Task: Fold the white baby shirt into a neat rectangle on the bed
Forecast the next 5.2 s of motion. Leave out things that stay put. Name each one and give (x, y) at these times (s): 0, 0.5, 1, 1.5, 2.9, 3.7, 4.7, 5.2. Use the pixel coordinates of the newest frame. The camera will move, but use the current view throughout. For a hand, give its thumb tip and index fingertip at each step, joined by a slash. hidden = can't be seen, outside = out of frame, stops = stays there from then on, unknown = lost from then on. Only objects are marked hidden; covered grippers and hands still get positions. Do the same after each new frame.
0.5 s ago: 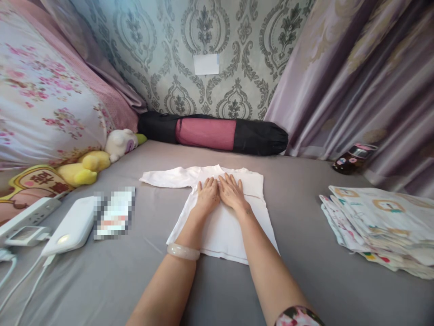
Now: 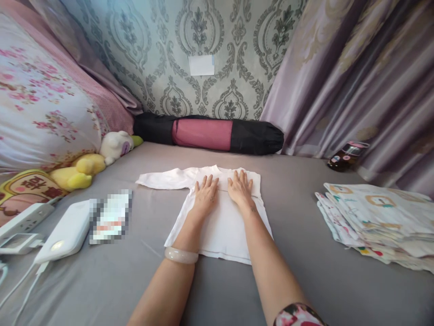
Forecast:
left hand: (216, 189)/(218, 180) (221, 192)/(221, 185) (219, 191)/(216, 183) (216, 189)/(217, 186) (155, 180)/(156, 175) (134, 183)/(149, 173) (144, 161)/(159, 154) (202, 161)/(209, 158)
right hand: (231, 179)/(236, 172) (242, 182)/(253, 178) (234, 175)/(242, 170) (231, 176)/(234, 169) (200, 173)/(200, 166) (156, 191)/(146, 191) (188, 176)/(194, 171) (221, 167)/(215, 169)

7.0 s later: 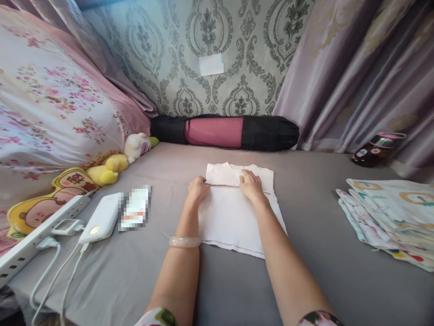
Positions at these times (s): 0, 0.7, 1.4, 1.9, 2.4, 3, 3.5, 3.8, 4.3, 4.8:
left hand: (208, 185)/(206, 183) (202, 187)/(204, 183) (235, 179)/(241, 174) (228, 177)/(224, 170) (227, 173)/(219, 168) (230, 177)/(229, 170) (224, 181)/(222, 178) (214, 194)/(213, 182) (209, 225)/(205, 197) (196, 228)/(193, 204)
right hand: (243, 176)/(240, 171) (238, 180)/(241, 174) (239, 181)/(241, 174) (238, 181)/(241, 174) (243, 179)/(252, 173) (244, 179)/(251, 173) (242, 181)/(249, 174) (246, 196)/(248, 183) (248, 239)/(240, 219) (277, 273)/(260, 254)

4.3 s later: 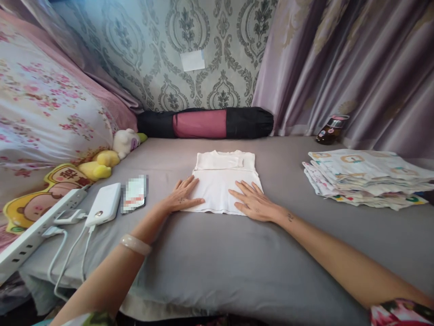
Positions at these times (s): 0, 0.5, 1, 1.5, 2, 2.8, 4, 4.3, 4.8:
white baby shirt: (224, 182) (224, 182) (225, 182) (225, 183) (225, 183) (227, 193) (230, 174) stops
left hand: (203, 199)/(198, 180) (193, 202)/(188, 186) (189, 204)/(186, 194) (187, 208)/(191, 198) (190, 203)/(195, 199) (183, 216)/(194, 213) (198, 164)/(200, 165) stops
right hand: (236, 204)/(229, 192) (258, 222)/(246, 213) (269, 213)/(262, 208) (266, 214)/(260, 210) (266, 209)/(257, 209) (282, 223)/(269, 225) (257, 162)/(256, 162) stops

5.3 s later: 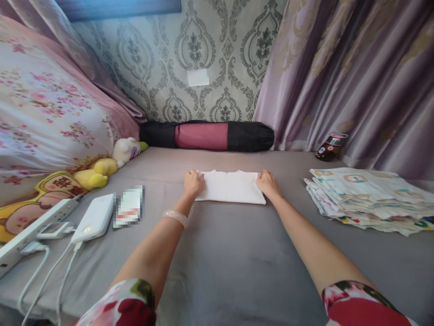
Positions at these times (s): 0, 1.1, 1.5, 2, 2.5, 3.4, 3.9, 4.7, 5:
left hand: (202, 175)/(196, 175) (222, 182)/(220, 177) (216, 181)/(211, 177) (210, 180)/(204, 177) (206, 181)/(202, 176) (228, 187)/(223, 180) (216, 179)/(210, 173) (217, 179)/(212, 173) (222, 184)/(217, 177)
right hand: (260, 174)/(261, 174) (225, 183)/(225, 176) (233, 182)/(242, 175) (244, 181)/(253, 176) (247, 182)/(256, 176) unknown

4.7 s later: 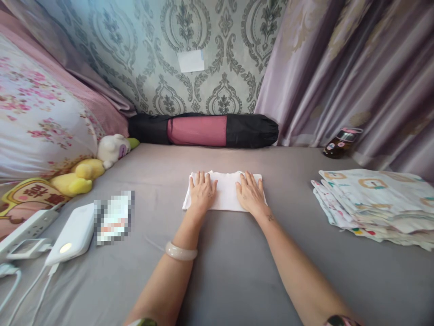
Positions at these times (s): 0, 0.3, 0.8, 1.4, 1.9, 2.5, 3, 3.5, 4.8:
left hand: (215, 182)/(209, 175) (220, 187)/(215, 179) (221, 186)/(217, 179) (223, 189)/(224, 182) (202, 184)/(203, 183) (196, 183)/(200, 178) (183, 179)/(187, 175) stops
right hand: (239, 184)/(241, 174) (234, 187)/(236, 178) (233, 187)/(234, 178) (228, 190)/(227, 181) (218, 184)/(219, 176) (214, 185)/(218, 176) (202, 183)/(207, 174) (196, 182)/(199, 174) (193, 192)/(196, 179)

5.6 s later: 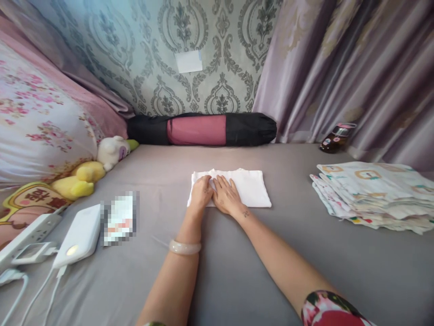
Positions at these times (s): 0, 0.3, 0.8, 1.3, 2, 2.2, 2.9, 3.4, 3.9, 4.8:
white baby shirt: (229, 187) (229, 187) (229, 187) (229, 187) (229, 187) (229, 187) (230, 188) (230, 188) (229, 188) (232, 178)
left hand: (206, 183)/(212, 177) (217, 182)/(218, 175) (222, 186)/(220, 179) (215, 183)/(212, 179) (208, 180)/(207, 175) (210, 180)/(208, 175) (203, 176)/(205, 174) (202, 179)/(204, 176) (203, 179)/(205, 175) (201, 158)/(202, 156)
right hand: (213, 189)/(214, 179) (225, 182)/(227, 173) (226, 183)/(228, 174) (236, 179)/(241, 171) (245, 177)/(250, 170) (244, 177)/(250, 170) (252, 175)/(247, 174) (250, 176)/(250, 174) (246, 169)/(247, 167) (260, 159)/(259, 156)

